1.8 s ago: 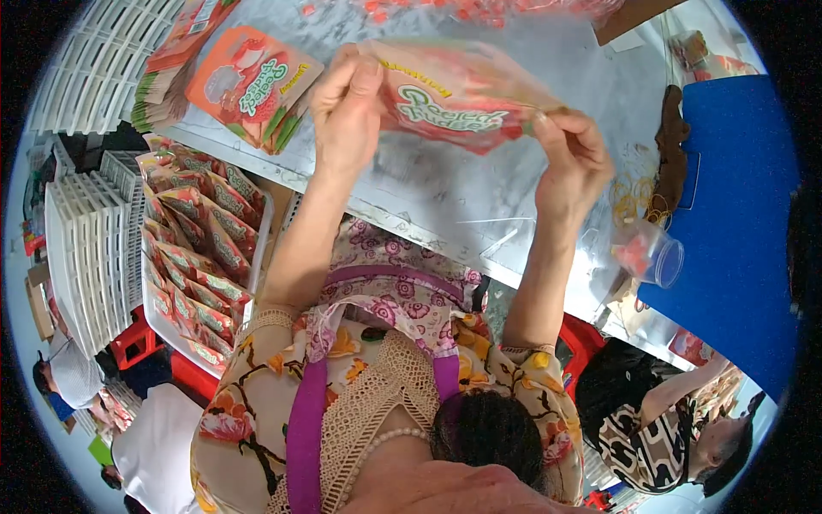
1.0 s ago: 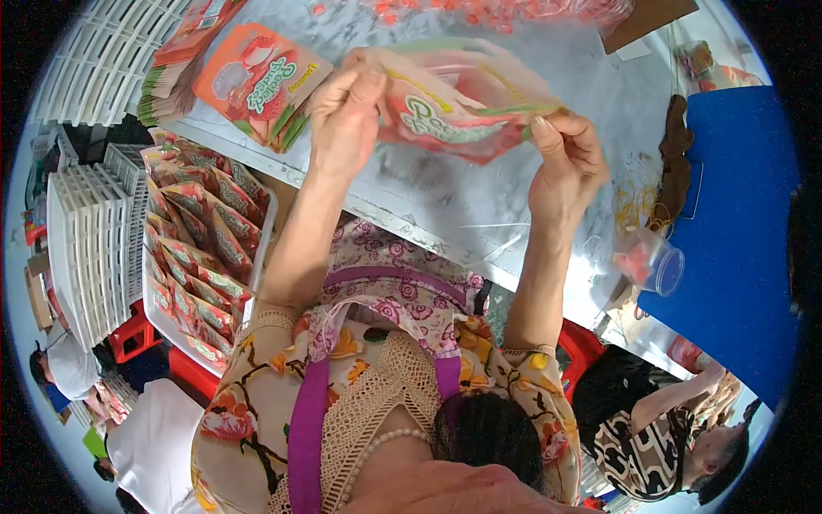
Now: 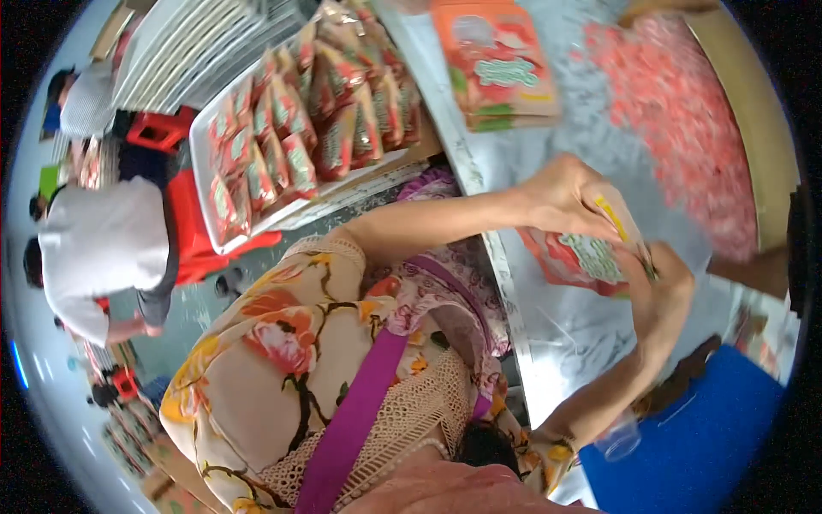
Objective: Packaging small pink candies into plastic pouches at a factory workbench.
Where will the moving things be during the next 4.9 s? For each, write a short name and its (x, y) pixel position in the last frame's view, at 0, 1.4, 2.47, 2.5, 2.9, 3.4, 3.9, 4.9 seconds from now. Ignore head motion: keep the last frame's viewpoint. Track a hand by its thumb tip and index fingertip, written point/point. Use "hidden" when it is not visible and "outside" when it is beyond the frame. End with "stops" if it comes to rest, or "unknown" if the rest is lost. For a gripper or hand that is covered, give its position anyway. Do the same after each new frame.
orange Peeled Fudge pouch: (588, 247) (356, 165) hidden hidden hidden hidden hidden hidden
handful of wrapped pink candies: hidden hidden hidden hidden (613, 176) (613, 247) (608, 261) (615, 292)
left hand: (605, 234)/(616, 219) (309, 180)/(298, 185) (313, 122)/(301, 109) (338, 121)/(329, 105) (537, 190)/(556, 177) (553, 221)/(579, 211) (568, 256)/(586, 248) (583, 142)/(605, 148)
right hand: (623, 254)/(634, 257) (388, 174)/(385, 160) (616, 99)/(630, 90) (615, 101)/(631, 92) (612, 179)/(620, 167) (624, 277)/(634, 263) (586, 276)/(601, 258) (635, 224)/(638, 199)

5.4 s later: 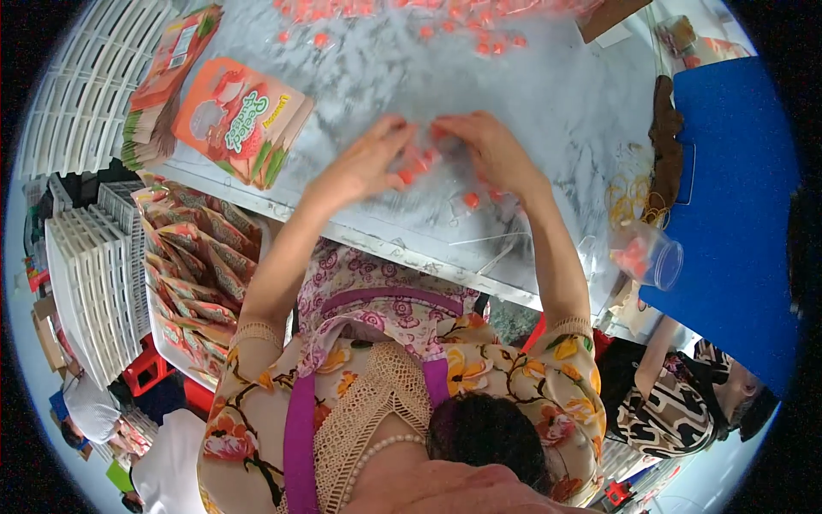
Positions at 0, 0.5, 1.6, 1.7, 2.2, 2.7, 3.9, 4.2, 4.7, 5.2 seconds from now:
orange Peeled Fudge pouch: (238, 116) (238, 116) (238, 116) (238, 116) (238, 116) (238, 116) (238, 116) (241, 112) (242, 113) (256, 107)
handful of wrapped pink candies: (480, 193) (480, 193) (480, 193) (480, 193) (461, 168) (466, 185) (464, 166) (453, 145) (255, 155) (224, 167)
left hand: (400, 189)/(418, 125) (433, 51)/(442, 26) (394, 55)/(421, 40) (404, 51)/(431, 36) (397, 123)/(421, 106) (455, 163)/(458, 130) (269, 156)/(262, 133) (266, 140)/(260, 148) (272, 147)/(267, 133) (293, 147)/(289, 133)
right hand: (475, 143)/(440, 121) (511, 69)/(496, 42) (499, 90)/(478, 64) (499, 89)/(479, 63) (484, 142)/(469, 118) (435, 219)/(489, 141) (461, 159)/(463, 140) (457, 136)/(461, 115) (309, 140)/(308, 118) (275, 149)/(274, 127)

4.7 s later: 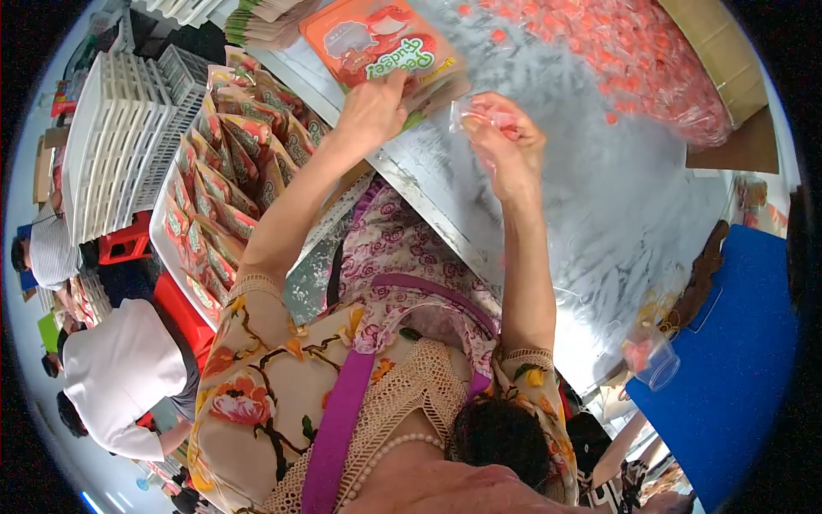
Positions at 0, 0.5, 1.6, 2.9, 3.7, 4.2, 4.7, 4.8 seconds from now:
orange Peeled Fudge pouch: (385, 51) (409, 54) (430, 57) (507, 80) (506, 92) (546, 122) (522, 98) (528, 104)
handful of wrapped pink candies: (493, 122) (458, 106) hidden hidden hidden (555, 133) (540, 106) (540, 120)
left hand: (399, 100)/(401, 85) (427, 113)/(428, 98) (463, 104)/(478, 95) (525, 149)/(542, 143) (537, 134)/(551, 125) (550, 104)/(560, 98) (523, 71)/(532, 66) (513, 69)/(530, 63)
right hand: (468, 122)/(473, 101) (433, 109)/(440, 88) (466, 104)/(463, 109) (539, 136)/(535, 124) (537, 129)/(529, 127) (567, 145)/(573, 118) (462, 223)/(492, 180) (464, 212)/(484, 185)

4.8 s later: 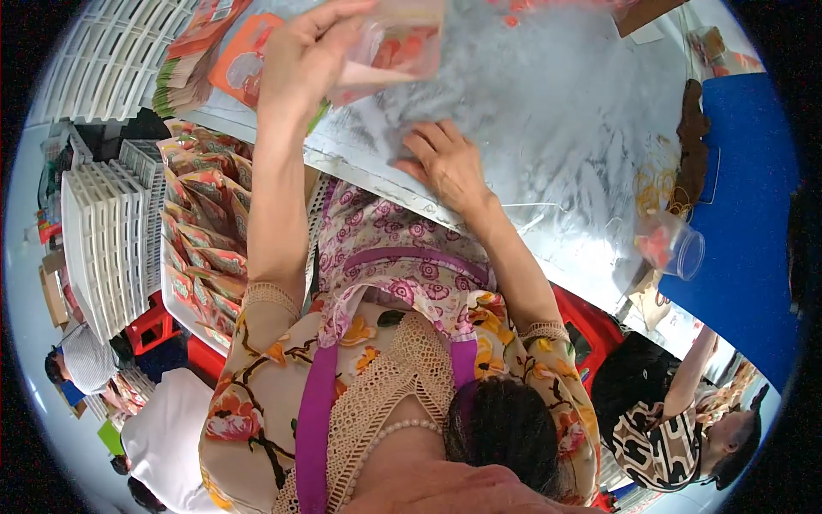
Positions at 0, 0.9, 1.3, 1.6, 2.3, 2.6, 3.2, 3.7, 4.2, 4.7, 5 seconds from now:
orange Peeled Fudge pouch: (396, 44) (426, 49) (444, 70) (436, 98) (429, 89) (415, 75) (396, 108) (373, 114) (385, 83) (292, 83) (166, 211)
handful of wrapped pink candies: (403, 49) (429, 55) (449, 43) (433, 55) hidden hidden hidden hidden hidden hidden hidden
left hand: (351, 22)/(369, 8) (389, 33)/(399, 17) (399, 42)/(410, 20) (376, 50)/(380, 39) (368, 41)/(379, 50) (352, 42)/(355, 29) (383, 83)/(383, 69) (367, 80)/(369, 66) (340, 105)/(343, 93) (247, 108)/(242, 103) (152, 199)/(150, 194)
right hand: (404, 170)/(410, 137) (521, 54)/(515, 40) (452, 106)/(470, 71) (482, 98)/(491, 91) (468, 80)/(473, 76) (493, 56)/(504, 56) (414, 82)/(432, 66) (389, 79)/(412, 60) (427, 56)/(437, 47) (338, 51)/(330, 34) (182, 199)/(179, 203)

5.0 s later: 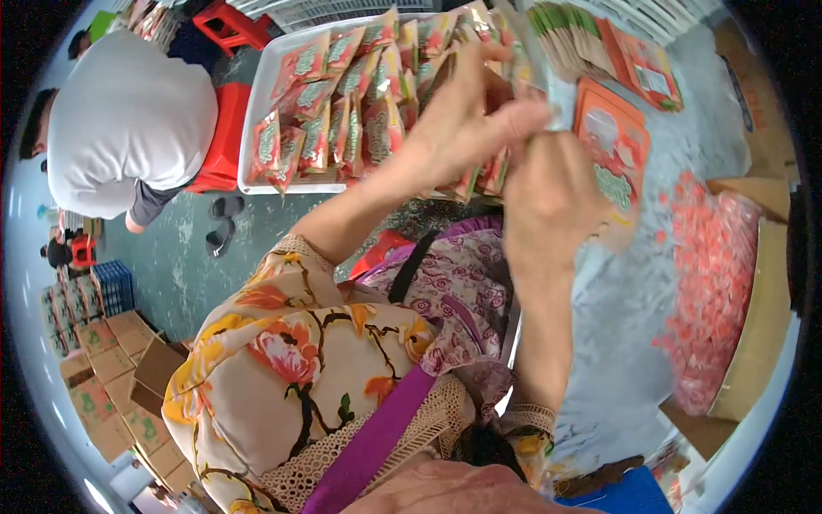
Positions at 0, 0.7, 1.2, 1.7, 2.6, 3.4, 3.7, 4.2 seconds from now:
handful of wrapped pink candies: hidden hidden hidden (603, 360) (585, 386) (583, 390) (595, 419) (583, 411)
left hand: (545, 119)/(512, 71) (289, 24)/(286, 12) (363, 39)/(368, 25) (582, 319)/(599, 325) (594, 302)/(612, 302) (558, 334)/(584, 332) (562, 327)/(583, 326) (637, 275)/(650, 283)
right hand: (533, 153)/(535, 157) (597, 281)/(610, 263) (677, 327)/(685, 323) (622, 376)/(622, 362) (583, 386)/(596, 374) (567, 391)/(584, 383) (564, 363)/(588, 356) (622, 357)/(637, 344)

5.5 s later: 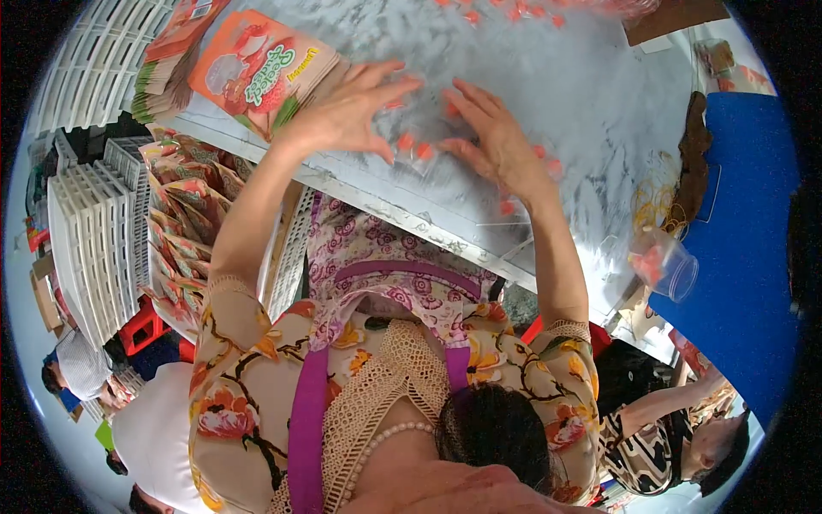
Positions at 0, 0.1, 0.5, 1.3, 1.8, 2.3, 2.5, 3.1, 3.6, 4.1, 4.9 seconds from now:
handful of wrapped pink candies: (520, 180) (520, 180) (498, 157) (491, 163) (491, 163) (476, 151) (488, 147) (479, 146) (469, 138) (446, 131) (485, 120)
left hand: (379, 145)/(417, 89) (394, 167)/(425, 93) (450, 179)/(460, 103) (420, 28)/(451, 10) (398, 19)/(416, 4) (446, 76)/(457, 56) (440, 119)/(450, 83) (480, 130)/(484, 106) (471, 108)/(464, 102) (419, 88)/(427, 77) (292, 108)/(274, 78)
right hand: (469, 122)/(454, 87) (471, 123)/(459, 85) (499, 121)/(479, 100) (504, 54)/(482, 24) (514, 54)/(498, 30) (503, 111)/(477, 81) (519, 175)/(539, 125) (448, 176)/(493, 101) (445, 156)/(479, 98) (438, 154)/(441, 111) (475, 114)/(476, 92)

